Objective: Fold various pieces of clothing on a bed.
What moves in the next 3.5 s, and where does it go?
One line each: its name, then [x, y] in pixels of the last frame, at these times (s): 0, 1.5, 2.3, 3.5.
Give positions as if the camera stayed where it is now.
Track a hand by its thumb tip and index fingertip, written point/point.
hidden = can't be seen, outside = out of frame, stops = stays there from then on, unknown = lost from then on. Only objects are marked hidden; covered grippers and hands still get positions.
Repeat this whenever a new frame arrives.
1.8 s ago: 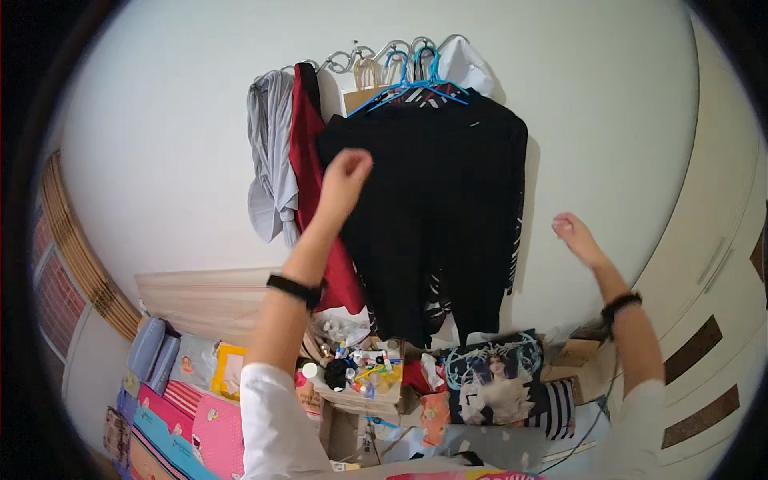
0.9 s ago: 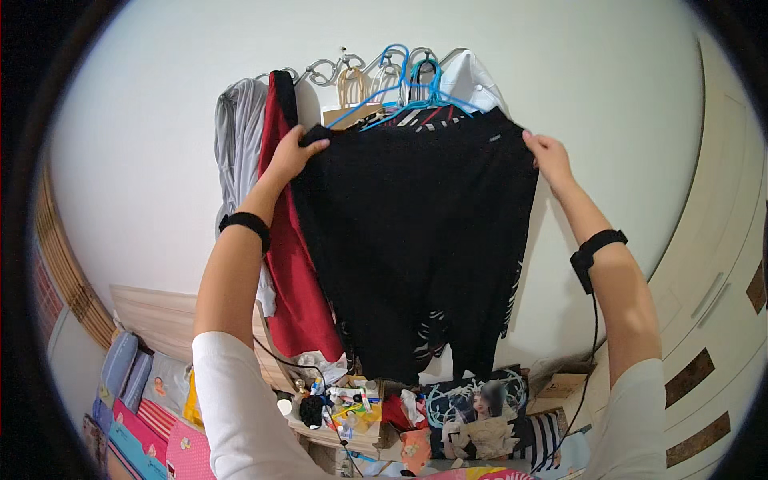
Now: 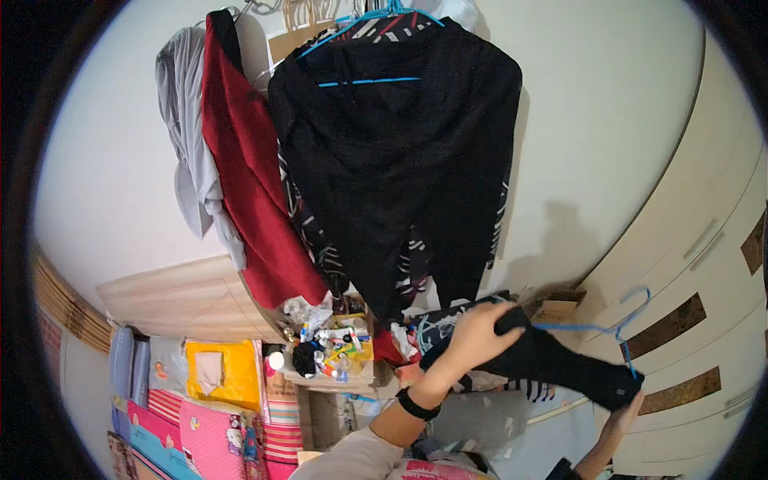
left hand: [518, 330]/[514, 306] outside unknown

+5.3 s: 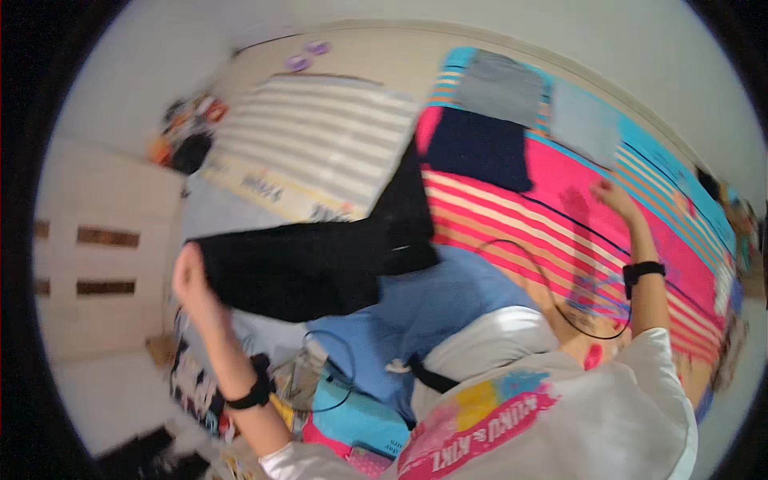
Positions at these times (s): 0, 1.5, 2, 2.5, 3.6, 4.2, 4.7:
black trousers: [318, 264] [85, 221] [149, 249] [148, 287] [173, 281] [173, 288] [190, 302]

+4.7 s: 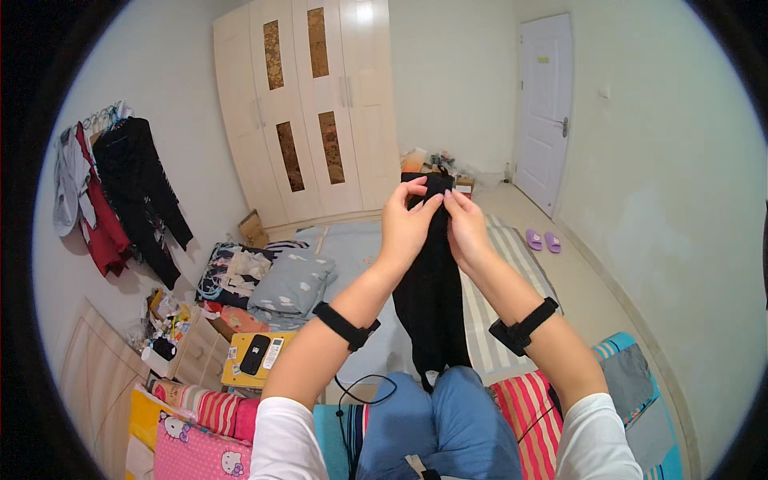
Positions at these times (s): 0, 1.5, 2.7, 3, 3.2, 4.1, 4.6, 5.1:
black trousers: [432, 294] [429, 239] [398, 230] [403, 220] [391, 202] [426, 332] [442, 279] [434, 294]
left hand: [439, 196]/[427, 190] [406, 165]/[405, 159] [350, 104]/[361, 112] [307, 90]/[333, 94] unknown
right hand: [448, 189]/[434, 187] [472, 137]/[467, 128] [443, 77]/[438, 80] [451, 46]/[446, 51] [436, 52]/[434, 53] [466, 299]/[445, 313] [463, 247]/[469, 248] [475, 217]/[474, 217]

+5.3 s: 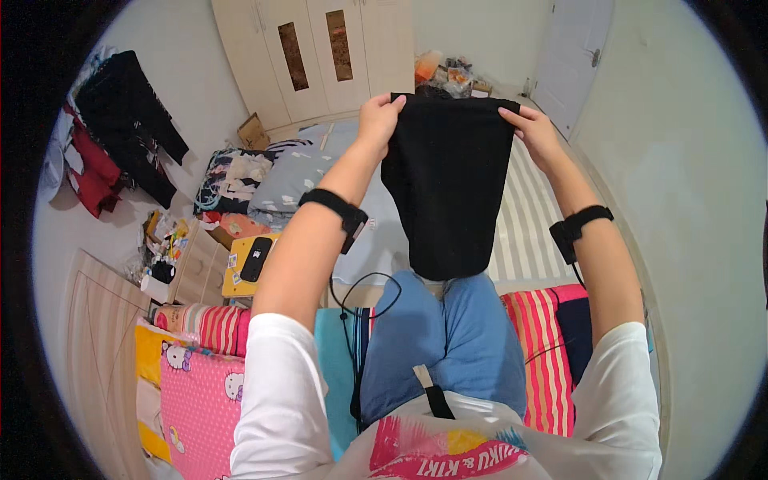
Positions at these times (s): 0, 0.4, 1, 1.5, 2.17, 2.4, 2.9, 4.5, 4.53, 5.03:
black trousers: [449, 180] [424, 268] [399, 383] [424, 374] [460, 195] [474, 182] [481, 197] [437, 160] [425, 182] [397, 291]
left hand: [405, 97]/[410, 100] [351, 312]/[334, 317] [324, 467]/[324, 458] [345, 418]/[357, 385] [365, 142]/[361, 110] [377, 102]/[381, 75] [396, 72]/[394, 65] [318, 53]/[324, 40] [317, 66]/[323, 55] [358, 234]/[362, 224]
right hand: [503, 111]/[499, 110] [496, 333]/[515, 336] [477, 460]/[479, 455] [480, 435]/[491, 427] [530, 152]/[537, 114] [561, 141]/[556, 109] [570, 102]/[554, 89] [560, 76]/[560, 70] [543, 78]/[549, 82] [425, 222]/[416, 213]

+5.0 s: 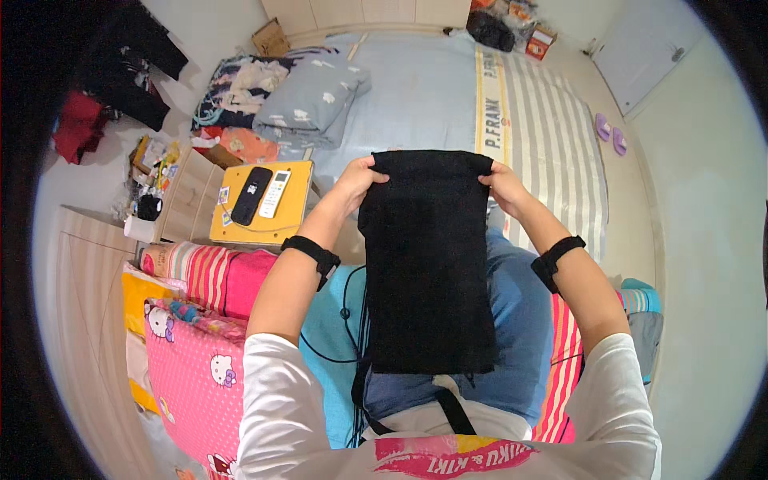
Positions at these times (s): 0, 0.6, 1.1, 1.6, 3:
black trousers: [427, 258] [442, 277] [433, 259] [433, 244] [424, 306]
left hand: [389, 178]/[395, 166] [459, 241]/[469, 213] [404, 201]/[405, 215] [397, 185]/[403, 176] [391, 262]/[393, 248]
right hand: [477, 178]/[467, 164] [471, 185]/[465, 169] [467, 179]/[461, 162] [487, 178]/[482, 165] [460, 261]/[462, 258]

